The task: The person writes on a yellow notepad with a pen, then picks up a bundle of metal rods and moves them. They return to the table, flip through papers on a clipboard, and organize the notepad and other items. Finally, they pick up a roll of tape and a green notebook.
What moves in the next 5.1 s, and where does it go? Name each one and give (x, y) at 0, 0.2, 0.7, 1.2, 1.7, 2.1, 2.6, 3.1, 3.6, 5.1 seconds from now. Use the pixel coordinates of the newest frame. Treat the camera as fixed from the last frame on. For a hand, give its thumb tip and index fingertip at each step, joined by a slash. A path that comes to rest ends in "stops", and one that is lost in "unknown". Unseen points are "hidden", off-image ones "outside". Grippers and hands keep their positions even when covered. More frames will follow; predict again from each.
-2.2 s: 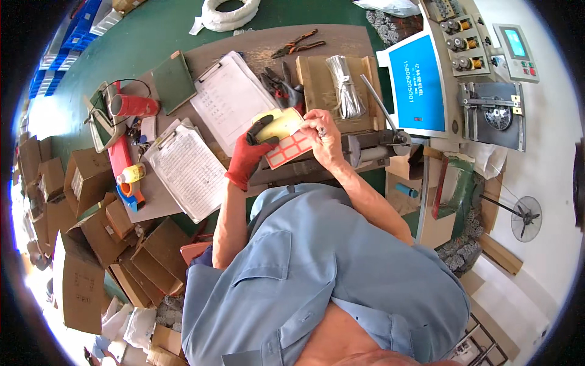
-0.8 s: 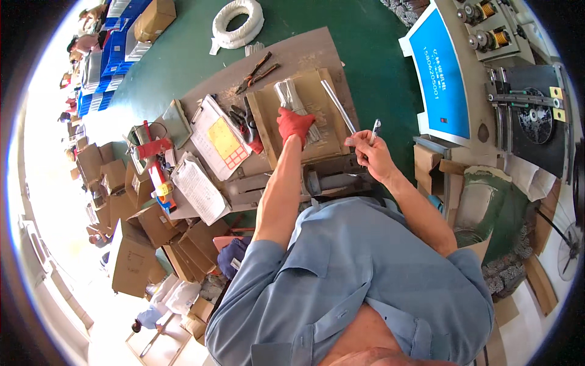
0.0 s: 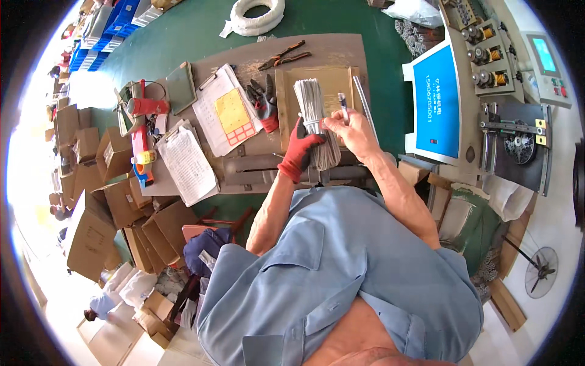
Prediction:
pen: (344, 108) (327, 110) (324, 114) (337, 116) (333, 125) (333, 130) (367, 133) (398, 110) (376, 120) outside
bundle of metal rods: (315, 124) (315, 126) (313, 133) (314, 139) (311, 143) (312, 151) (349, 150) (402, 139) (390, 144) outside
left hand: (320, 138)/(317, 118) (326, 139)/(318, 119) (326, 146)/(316, 123) (315, 142)/(313, 126) (301, 135)/(311, 130) (299, 142)/(312, 139) (325, 146)/(333, 137) (368, 139)/(378, 133) (356, 150)/(362, 138) outside
right hand: (327, 121)/(333, 127) (317, 123)/(323, 126) (311, 129)/(325, 121) (317, 131)/(326, 122) (311, 137)/(321, 126) (311, 147)/(323, 130) (347, 143)/(356, 134) (392, 124)/(389, 117) (376, 144)/(368, 123) outside

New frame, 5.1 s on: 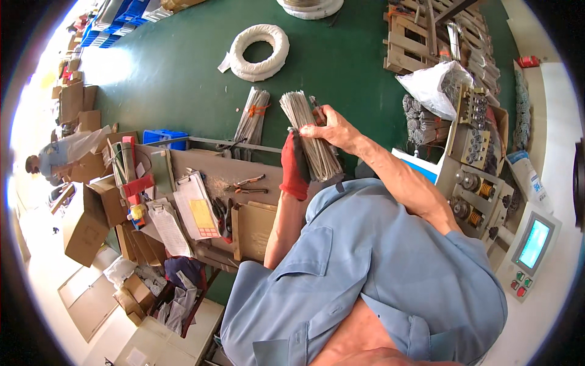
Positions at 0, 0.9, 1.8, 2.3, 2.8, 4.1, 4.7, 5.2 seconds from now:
pen: (317, 110) hidden hidden (373, 60) (397, 54) (275, 146) (294, 272) (262, 270)
bundle of metal rods: (309, 135) (370, 51) (419, 52) (422, 47) (422, 47) hidden hidden hidden
left hand: (291, 131)/(308, 127) (343, 72)/(345, 72) (358, 91)/(351, 94) (372, 88)/(363, 90) (348, 124)/(346, 125) (368, 239)/(371, 236) (335, 298)/(337, 293) (323, 298)/(324, 294)
right hand: (305, 129)/(311, 115) (358, 86)/(358, 89) (418, 71)/(419, 74) (380, 64)/(379, 65) (407, 57)/(405, 58) (280, 157)/(284, 156) (294, 279)/(297, 277) (263, 276)/(265, 273)

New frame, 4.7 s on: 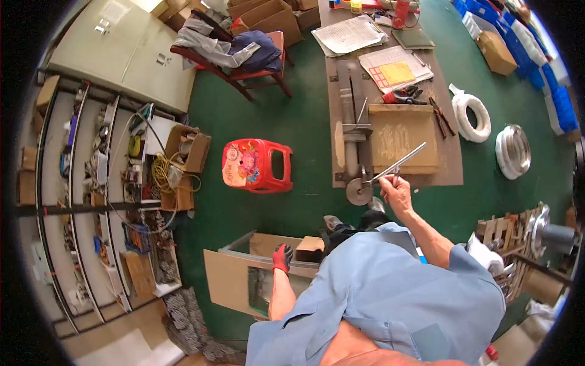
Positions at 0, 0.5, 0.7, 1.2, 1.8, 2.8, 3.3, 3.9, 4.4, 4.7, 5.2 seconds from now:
yellow sheet of red-bordered labels: (392, 75) (392, 75) (392, 75) (392, 75) (392, 75) (392, 75) (402, 77) (402, 83) (395, 82) (393, 83) (393, 76)
pen: (396, 177) (371, 139) (351, 132) (373, 136) (350, 134) (395, 91) (414, 89) (408, 104) (407, 103) (407, 106) (408, 99)
left hand: (282, 243)/(285, 243) (278, 228)/(278, 227) (270, 230)/(270, 230) (261, 144)/(262, 146) (298, 77)/(299, 80) (299, 50)/(301, 48) (324, 45)/(322, 29) (326, 45)/(321, 30) (335, 41)/(332, 32) (337, 42)/(332, 35) (336, 39)/(339, 41)
right hand: (382, 179)/(380, 182) (358, 142)/(358, 144) (337, 130)/(338, 133) (362, 131)/(359, 133) (345, 123)/(343, 123) (380, 88)/(398, 98) (403, 85)/(413, 91) (395, 96)/(408, 109) (392, 96)/(406, 109) (390, 97)/(397, 108) (394, 90)/(396, 96)

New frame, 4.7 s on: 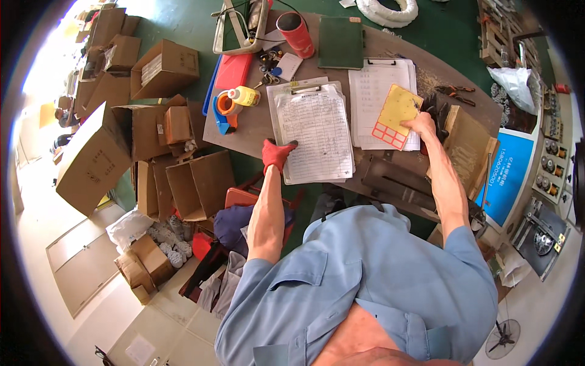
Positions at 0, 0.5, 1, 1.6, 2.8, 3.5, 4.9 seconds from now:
yellow sheet of red-bordered labels: (398, 116) (399, 116) (406, 114) (412, 115) (406, 118) (404, 122) (404, 123)
pen: (420, 111) (422, 111) (433, 110) (438, 105) (428, 111) (421, 118) (413, 102)
clipboard with thick stack of handwritten forms: (313, 132) (315, 136) (325, 134) (325, 116) (328, 132) (328, 134) (306, 150)
left hand: (295, 145)/(273, 142) (298, 149)/(295, 141) (315, 146)/(298, 133) (351, 144)/(307, 130) (312, 141)/(285, 142) (318, 147)/(294, 141) (289, 165)/(287, 160)
right hand: (403, 123)/(413, 120) (407, 120)/(405, 115) (415, 118)/(415, 110) (423, 115)/(422, 111) (413, 123)/(415, 120) (410, 127)/(418, 126) (403, 113)/(414, 105)

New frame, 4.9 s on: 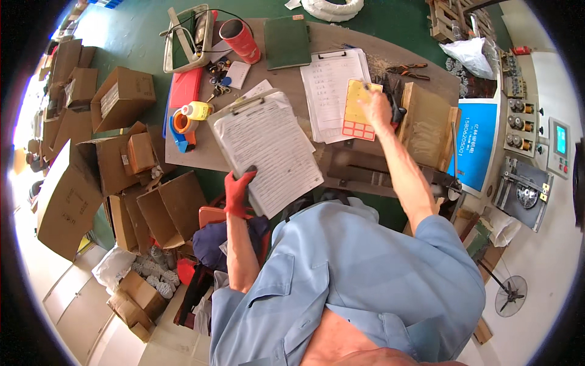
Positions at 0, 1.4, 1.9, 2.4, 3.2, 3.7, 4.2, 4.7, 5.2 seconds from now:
yellow sheet of red-bordered labels: (361, 110) (345, 115) (348, 109) (401, 99) (381, 127) (366, 137) stops
pen: (368, 89) hidden (368, 90) (421, 97) (401, 98) (385, 116) (388, 124) stops
clipboard with thick stack of handwritten forms: (267, 153) (267, 165) (300, 143) (348, 115) (348, 106) stops
creased paper sheets with yellow clip: (262, 91) (262, 91) (262, 91) (262, 91) (262, 91) (266, 128) (273, 121) (273, 127) (273, 143)
left hand: (253, 171)/(250, 166) (245, 191)/(242, 184) (269, 157)/(268, 152) (328, 118)/(327, 115) (275, 133)/(238, 138) (260, 144)/(231, 150) (271, 131)/(244, 143) (271, 133)/(263, 130) (264, 152)/(259, 148)
right hand: (359, 102)/(370, 92) (355, 101)/(370, 89) (359, 96)/(354, 95) (415, 98)/(416, 103) (389, 106)/(384, 105) (379, 121)/(386, 120) (380, 130)/(385, 127) (381, 127)/(387, 124) (378, 131)/(382, 133)

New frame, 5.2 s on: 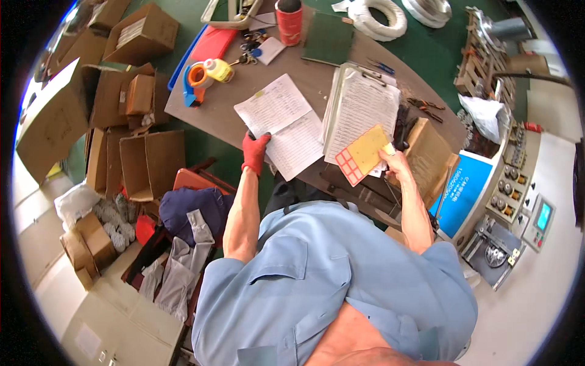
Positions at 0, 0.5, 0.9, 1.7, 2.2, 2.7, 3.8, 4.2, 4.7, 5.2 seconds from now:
yellow sheet of red-bordered labels: (364, 155) (359, 158) (357, 161) (353, 167) (333, 169) (341, 158) (382, 189) (398, 204) (343, 177) (348, 170)
pen: (390, 149) (388, 154) (388, 155) (388, 158) (360, 161) (375, 150) (430, 189) (444, 207) (378, 170) (382, 160)
clipboard with thick stack of handwritten forms: (361, 116) (361, 116) (361, 116) (362, 126) (348, 123) (343, 122) (401, 143) (428, 151) (349, 142) (344, 141)
creased paper sheets with yellow clip: (282, 126) (292, 126) (292, 127) (283, 131) (280, 128) (283, 132) (281, 120) (344, 130) (364, 89) (364, 89)
left hand: (267, 133)/(262, 127) (258, 131)/(254, 121) (259, 130)/(255, 121) (251, 130)/(247, 122) (247, 127)/(243, 117) (251, 130)/(247, 119) (240, 119)/(240, 107) (333, 121)/(332, 110) (304, 109)/(293, 104) (332, 126)/(312, 114)
right hand: (379, 152)/(382, 155) (375, 157)/(387, 160) (376, 158)/(373, 157) (374, 165)/(379, 158) (354, 166)/(364, 165) (360, 155)/(368, 148) (408, 190)/(406, 178) (416, 208)/(424, 199) (361, 175)/(361, 166) (372, 162)/(379, 164)

